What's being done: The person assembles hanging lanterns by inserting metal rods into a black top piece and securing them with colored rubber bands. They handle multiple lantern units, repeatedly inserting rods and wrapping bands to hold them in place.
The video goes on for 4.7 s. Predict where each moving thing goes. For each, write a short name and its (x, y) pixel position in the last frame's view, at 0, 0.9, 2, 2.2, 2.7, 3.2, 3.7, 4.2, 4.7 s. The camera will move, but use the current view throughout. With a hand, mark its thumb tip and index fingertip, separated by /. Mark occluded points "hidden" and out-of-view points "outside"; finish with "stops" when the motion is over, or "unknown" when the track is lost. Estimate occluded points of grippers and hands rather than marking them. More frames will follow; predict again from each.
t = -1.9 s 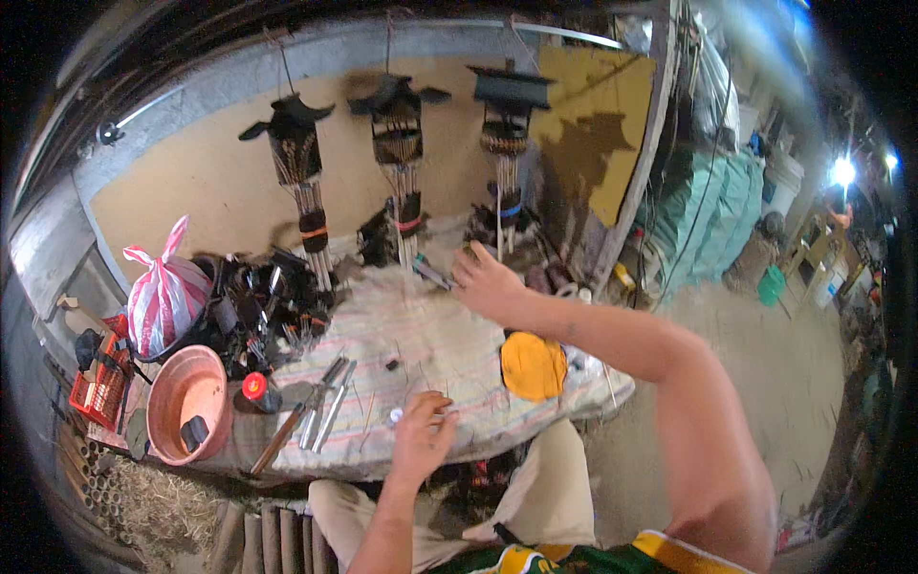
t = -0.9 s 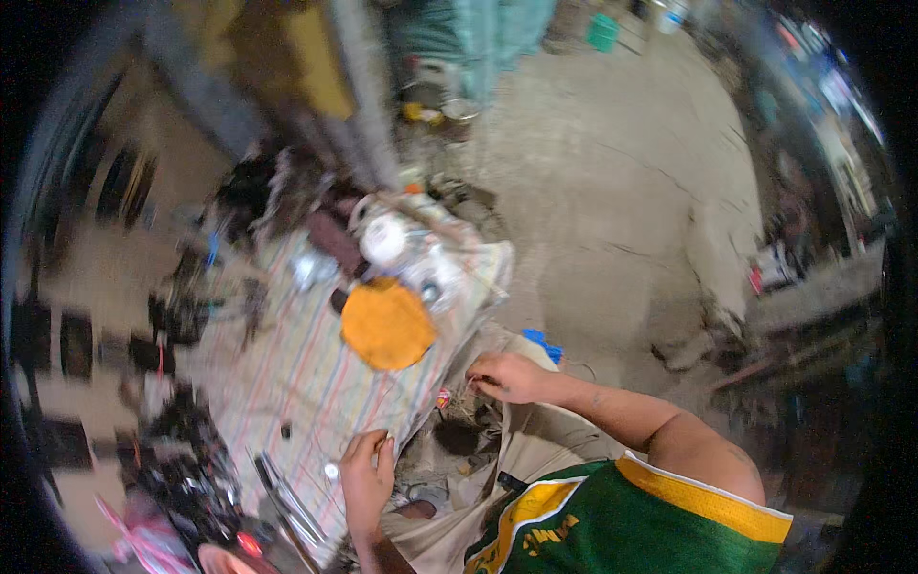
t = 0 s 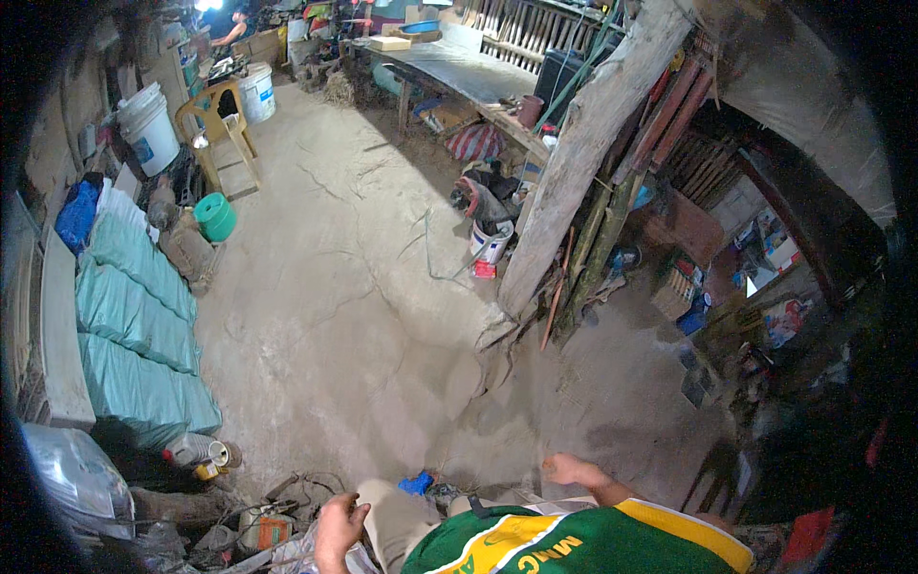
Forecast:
dark green cloth cap: hidden hidden (591, 76) (591, 76) (591, 76) (596, 75) (597, 83) (597, 75) (582, 50)
left hand: (367, 508)/(354, 497) (245, 313)/(243, 310) (358, 110)/(359, 112) (398, 95)/(399, 96) (519, 60)/(520, 63) (585, 79)/(588, 72) (586, 84)/(596, 83) (585, 70)/(593, 71) (562, 54)/(568, 51)
right hand: (543, 478)/(543, 468) (470, 372)/(480, 372) (465, 274)/(470, 284) (448, 262)/(454, 270) (377, 217)/(380, 227) (294, 223)/(297, 229) (325, 169)/(326, 177) (325, 168)/(325, 176) (391, 159)/(390, 174)

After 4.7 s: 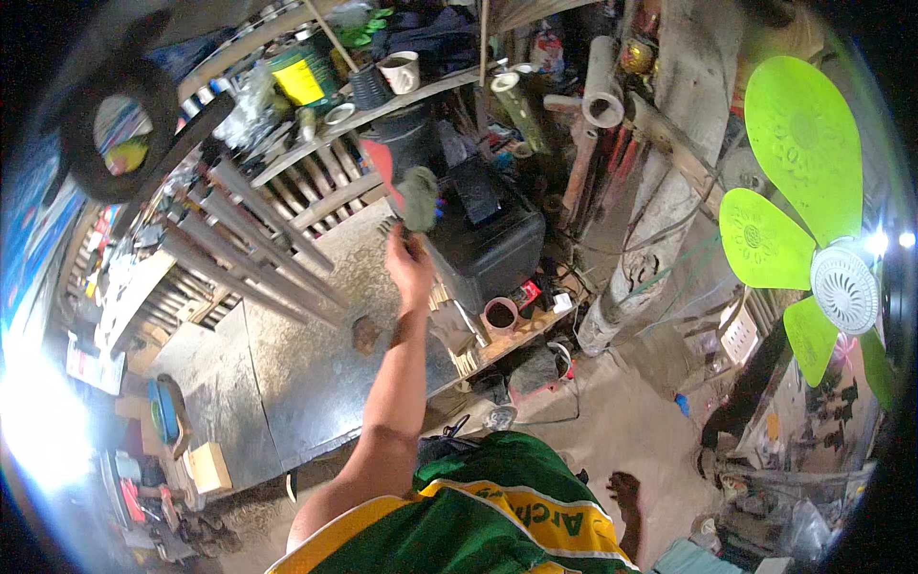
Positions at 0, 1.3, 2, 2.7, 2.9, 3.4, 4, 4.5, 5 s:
dark green cloth cap: (417, 198) (159, 294) (152, 219) hidden hidden hidden hidden hidden hidden
left hand: (415, 238)/(403, 223) (146, 312)/(139, 298) (190, 235)/(185, 230) (472, 286)/(463, 289) (437, 203)/(428, 202) (439, 201)/(424, 193) stops
right hand: (617, 477)/(611, 475) (465, 382)/(449, 380) (552, 461)/(542, 449) (652, 479)/(646, 474) (635, 502)/(629, 492) (576, 523)/(571, 518) (578, 523)/(577, 519) stops

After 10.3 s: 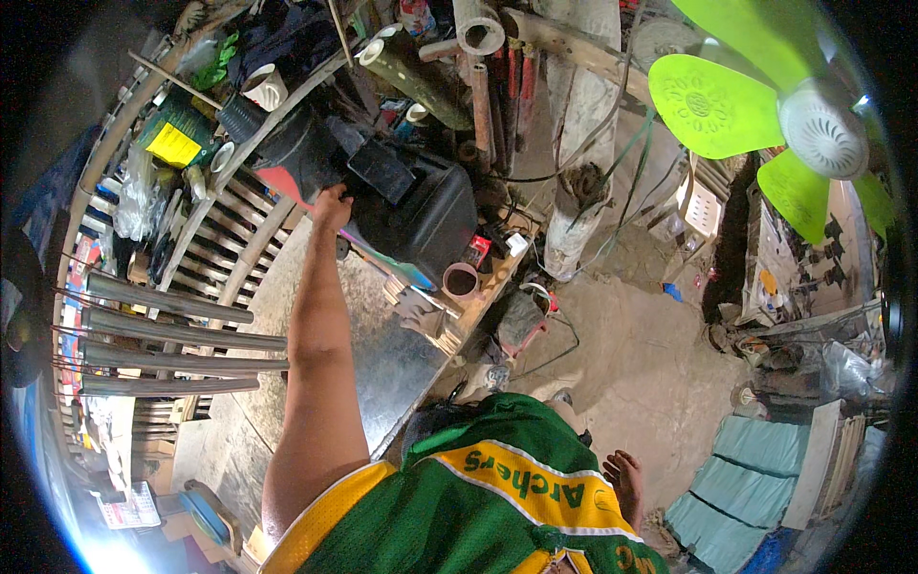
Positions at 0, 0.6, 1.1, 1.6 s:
black smartphone: (382, 171) (380, 165) (559, 282) (596, 345)
left hand: (349, 197)/(341, 185) (367, 157)/(359, 171) (538, 261)/(528, 266) (594, 322)/(595, 301)
right hand: (619, 455)/(616, 451) (615, 444)/(612, 440) (625, 344)/(599, 326) (582, 380)/(579, 357)

